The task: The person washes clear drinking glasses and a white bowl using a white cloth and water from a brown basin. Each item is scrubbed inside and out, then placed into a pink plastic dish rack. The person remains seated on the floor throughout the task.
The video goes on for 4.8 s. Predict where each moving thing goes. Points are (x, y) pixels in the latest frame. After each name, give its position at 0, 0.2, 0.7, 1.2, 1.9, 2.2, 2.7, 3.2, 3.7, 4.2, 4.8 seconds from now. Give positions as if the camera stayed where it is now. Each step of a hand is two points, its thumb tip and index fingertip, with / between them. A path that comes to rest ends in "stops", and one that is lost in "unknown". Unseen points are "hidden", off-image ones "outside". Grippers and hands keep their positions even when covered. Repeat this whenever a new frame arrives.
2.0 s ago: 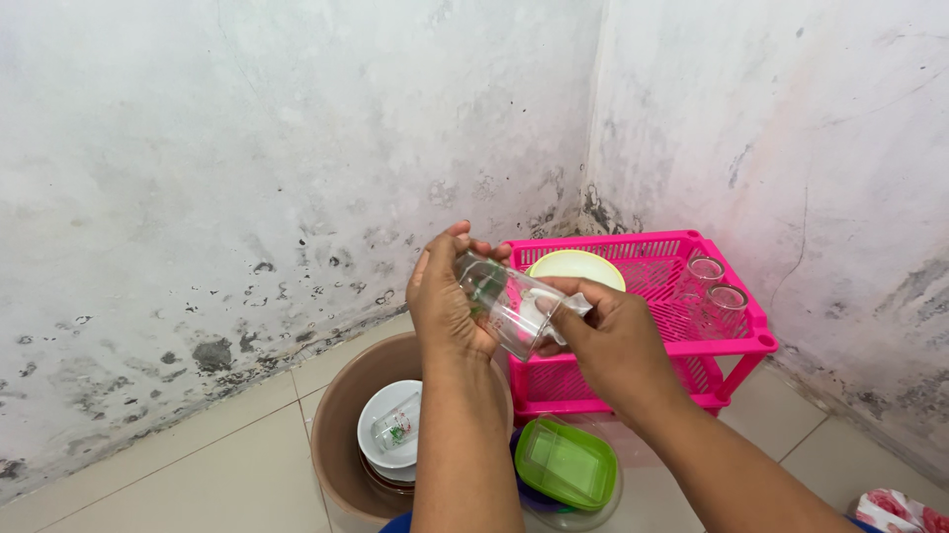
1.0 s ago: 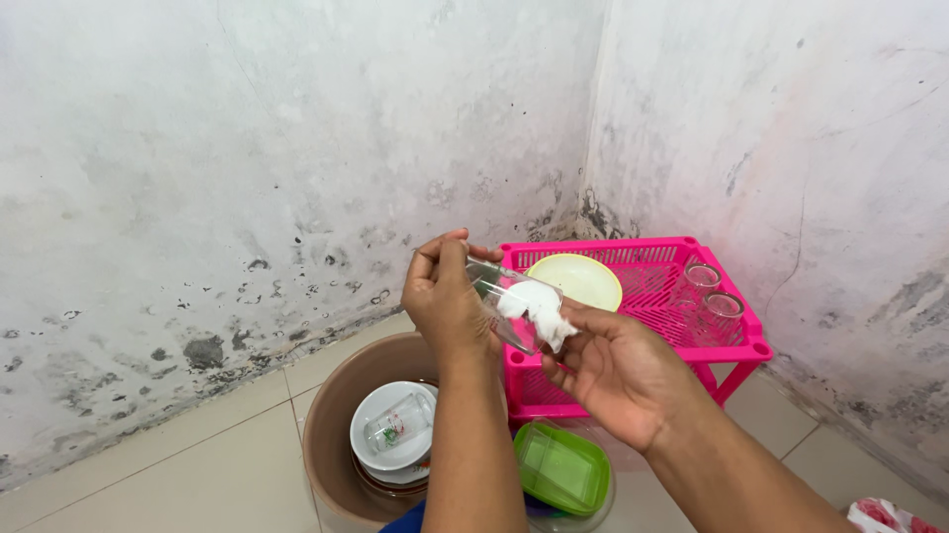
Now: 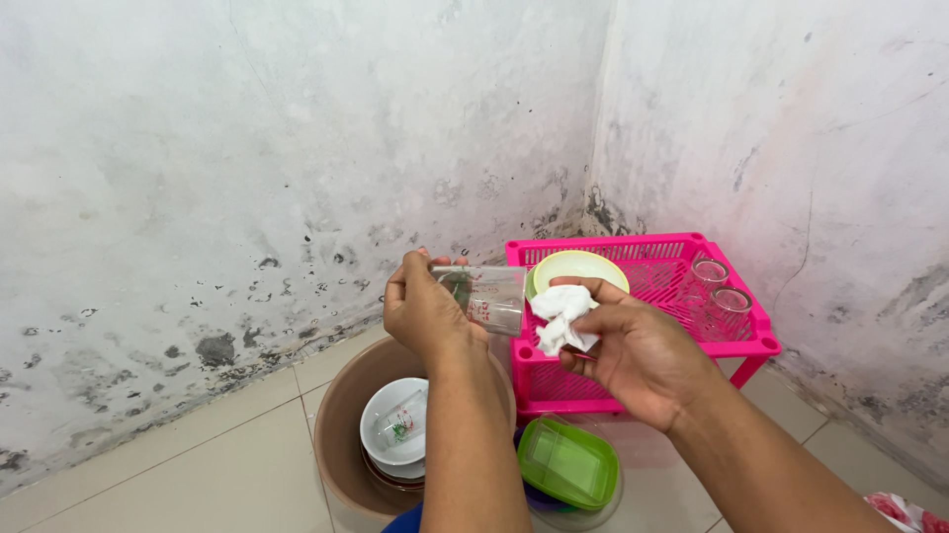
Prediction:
clear printed drinking glass: (479, 296) (486, 298) (504, 300) (498, 297) (528, 290) (546, 266) (524, 299) (531, 297) (512, 288) (520, 298) (519, 300)
small white cloth: (564, 317) (563, 298) (539, 316) (528, 325) (544, 314) (562, 299) (534, 288) (536, 302) (524, 312) (517, 325) (542, 310)
left hand: (419, 253)/(422, 259) (426, 254)/(432, 258) (442, 259)/(447, 263) (446, 237)/(447, 239) (501, 250)/(477, 247) (508, 236)/(500, 221) (484, 250)/(485, 258) (494, 246)/(497, 257) (467, 238)/(459, 238) (471, 243)/(477, 251) (467, 244)/(474, 256)
right hand: (579, 322)/(554, 283) (585, 304)/(578, 283) (551, 322)/(556, 312) (549, 333)/(530, 316) (537, 330)/(526, 323) (556, 326)/(538, 300) (561, 348)/(519, 306) (566, 315)/(543, 285) (552, 314)/(540, 303) (534, 336)/(521, 326) (565, 307)/(546, 292)

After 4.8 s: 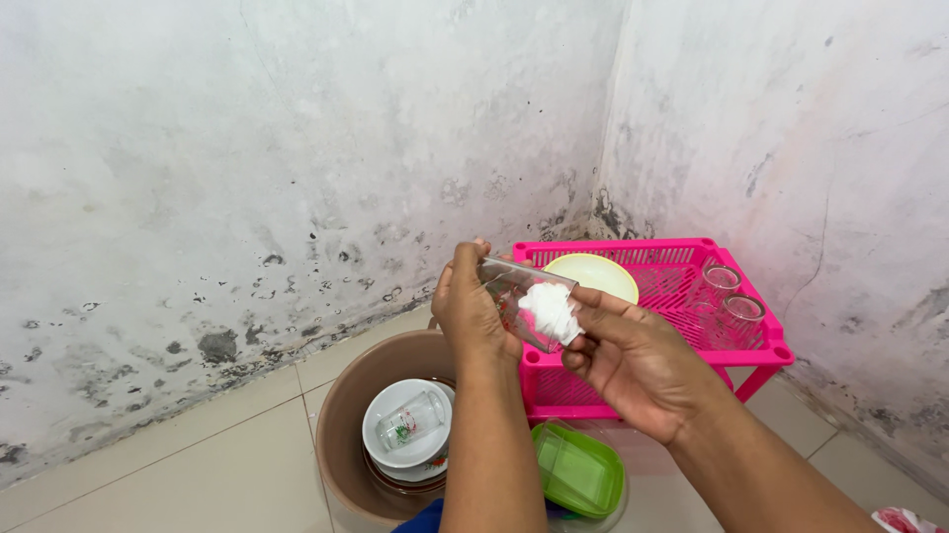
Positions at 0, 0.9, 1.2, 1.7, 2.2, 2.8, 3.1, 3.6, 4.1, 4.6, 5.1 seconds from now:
clear printed drinking glass: (528, 301) (525, 303) (554, 316) (520, 310) (526, 283) (530, 291) (539, 288) (518, 290) (538, 277) (583, 284) (640, 259)
small white cloth: (552, 311) (572, 300) (567, 287) (529, 301) (559, 307) (547, 310) (565, 292) (526, 324) (564, 306) hidden hidden
left hand: (476, 242)/(483, 254) (477, 240)/(478, 250) (513, 239)/(514, 247) (478, 235)/(477, 244) (463, 231)/(476, 226) (474, 227)/(476, 232) (496, 221)/(499, 221) (465, 229)/(473, 232) (501, 230)/(499, 249) (576, 243)/(542, 252) (518, 230)/(506, 231)
right hand: (576, 309)/(557, 293) (585, 300)/(566, 281) (583, 296)/(568, 281) (552, 320)/(532, 295) (589, 297)/(573, 297) (562, 324)/(544, 317) (599, 291)/(560, 276) (550, 336)/(528, 323) (560, 324)/(554, 309) (605, 323)/(619, 249) (618, 272)/(651, 245)

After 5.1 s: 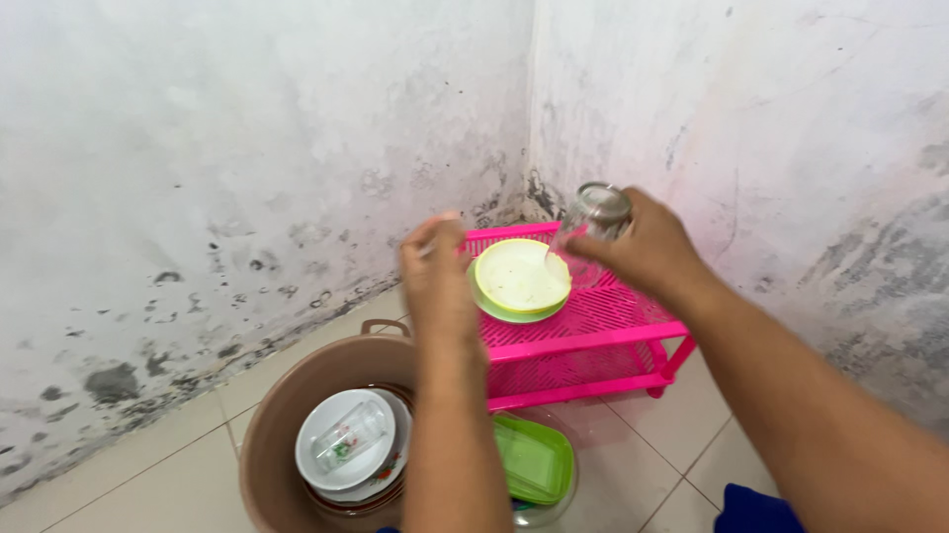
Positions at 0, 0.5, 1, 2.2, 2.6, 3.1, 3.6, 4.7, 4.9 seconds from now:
clear printed drinking glass: (587, 231) (590, 219) (609, 227) (639, 234) stops
clear printed drinking glass: (348, 440) (348, 440) (348, 440) (348, 440) (328, 387) (117, 288) (310, 375) (384, 461) (409, 433)
small white cloth: hidden hidden hidden hidden (395, 439) (414, 400) (463, 303) hidden hidden
left hand: (451, 211)/(442, 213) (337, 257)/(343, 259) (341, 249)/(346, 253) (169, 278)/(189, 278) (144, 289)/(170, 284) (169, 300)/(185, 301) (373, 273)/(399, 280) (416, 276)/(433, 279) (429, 267)/(444, 263)
right hand: (567, 247)/(600, 215) (579, 231)/(607, 197) (598, 239)/(616, 204) (388, 399)/(391, 390) (387, 411)/(388, 420) (340, 342)/(344, 355) (473, 336)/(423, 312) (485, 418)/(423, 335) (456, 433)/(419, 315)

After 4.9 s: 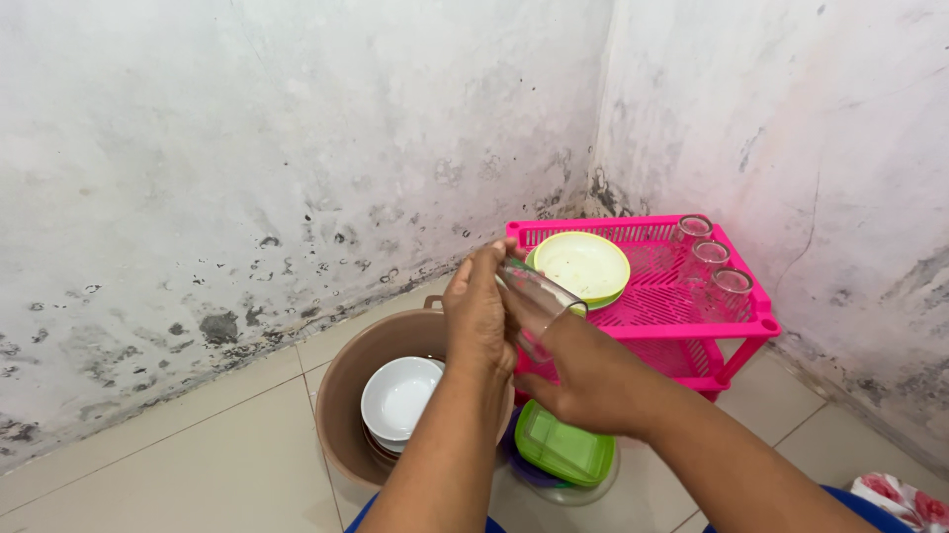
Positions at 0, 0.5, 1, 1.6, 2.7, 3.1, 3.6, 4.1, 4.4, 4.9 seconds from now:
clear printed drinking glass: (538, 303) (540, 301) (543, 290) (522, 284) (475, 293) (516, 303) (482, 293) (524, 314) (520, 310) (480, 298)
small white cloth: hidden hidden hidden hidden (562, 289) (539, 290) (510, 306) (546, 289) (589, 277) (513, 295)
left hand: (495, 242)/(508, 240) (501, 249)/(511, 261) (487, 236)/(499, 253) (447, 240)/(484, 252) (416, 237)/(447, 249) (473, 228)/(507, 245) (441, 234)/(471, 250) (491, 238)/(517, 262) (481, 239)/(508, 256) (435, 235)/(464, 248)
right hand: (513, 385)/(488, 279) (536, 366)/(493, 283) (526, 353)/(480, 278) (532, 343)/(494, 308) (597, 293)/(571, 274) (549, 320)/(516, 288) (531, 348)/(496, 311) (572, 286)/(554, 276) (574, 285)/(581, 258) (528, 339)/(498, 306)

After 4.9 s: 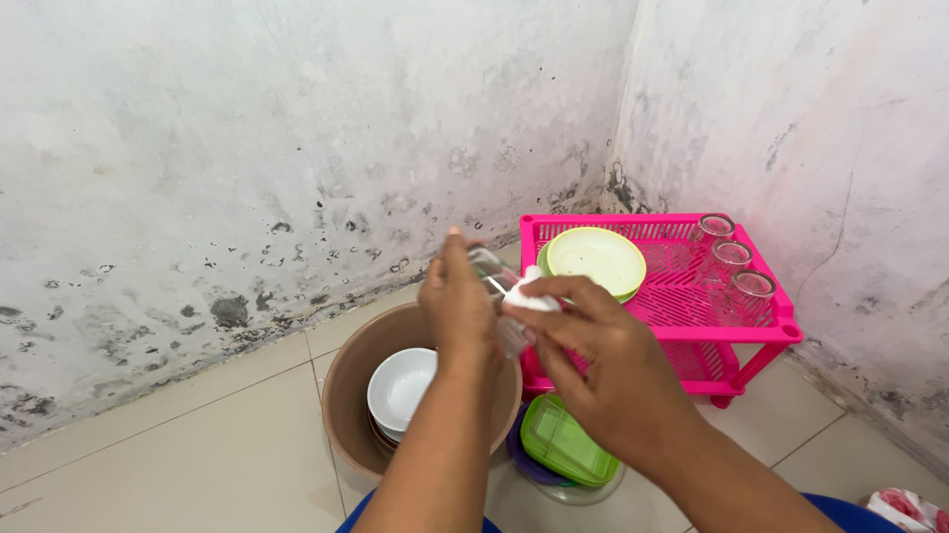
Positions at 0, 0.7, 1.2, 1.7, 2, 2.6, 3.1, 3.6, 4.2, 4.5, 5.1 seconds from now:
clear printed drinking glass: (501, 299) (551, 320) (572, 330) (551, 321) (553, 312) (536, 313) (555, 290) (523, 280) (560, 284) (540, 277) (521, 266)
small white cloth: (529, 295) (559, 294) (573, 277) (559, 277) (572, 288) (567, 284) (589, 295) (560, 281) (585, 260) (548, 253) (566, 278)
left hand: (450, 230)/(479, 244) (509, 239)/(533, 255) (530, 239)/(561, 263) (513, 231)/(544, 257) (514, 230)/(536, 254) (485, 245)/(515, 252) (478, 245)/(536, 253) (480, 251)/(518, 254) (526, 245)/(559, 251) (500, 241)/(544, 247) (508, 226)/(518, 245)
right hand: (543, 341)/(514, 305) (567, 310)/(549, 287) (581, 284)/(562, 255) (575, 299)/(553, 271) (586, 294)/(563, 272) (591, 292)/(555, 259) (588, 311)/(571, 276) (568, 329)/(555, 273) (598, 290)/(578, 241) (571, 315)/(546, 268) (571, 299)/(563, 262)

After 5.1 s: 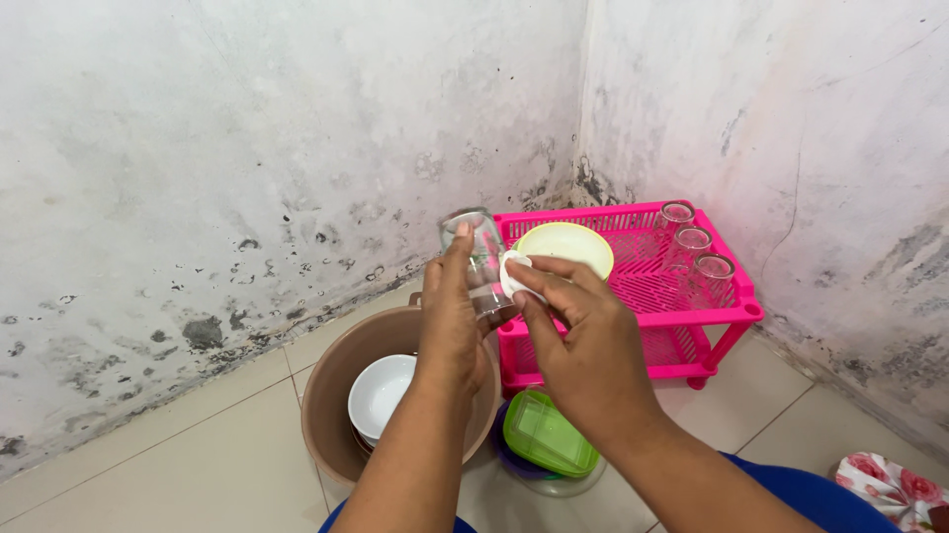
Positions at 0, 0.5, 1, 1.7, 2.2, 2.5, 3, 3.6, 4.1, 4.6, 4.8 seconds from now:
clear printed drinking glass: (479, 266) (503, 282) (547, 296) (535, 294) (505, 259) (521, 276) (522, 279) (526, 269) (535, 288) (534, 289) (514, 277)
small white cloth: (515, 275) (534, 275) (572, 233) (568, 239) (575, 245) (563, 260) (561, 267) (574, 287) (570, 259) (566, 265) (562, 266)
left hand: (460, 228)/(476, 246) (466, 248)/(510, 254) (525, 252)/(553, 264) (534, 263)/(536, 260) (538, 284)/(501, 232) (553, 303)/(525, 242) (546, 306)/(518, 246) (537, 302)/(520, 237) (549, 325)/(532, 260) (550, 325)/(527, 263) (539, 310)/(507, 251)
right hand: (521, 295)/(511, 260) (540, 288)/(533, 259) (572, 252)/(568, 221) (569, 254)/(562, 231) (581, 247)/(573, 228) (567, 271)/(555, 246) (567, 280)/(550, 256) (581, 271)/(566, 272) (577, 264)/(564, 244) (564, 272)/(551, 248) (566, 279)/(551, 257)

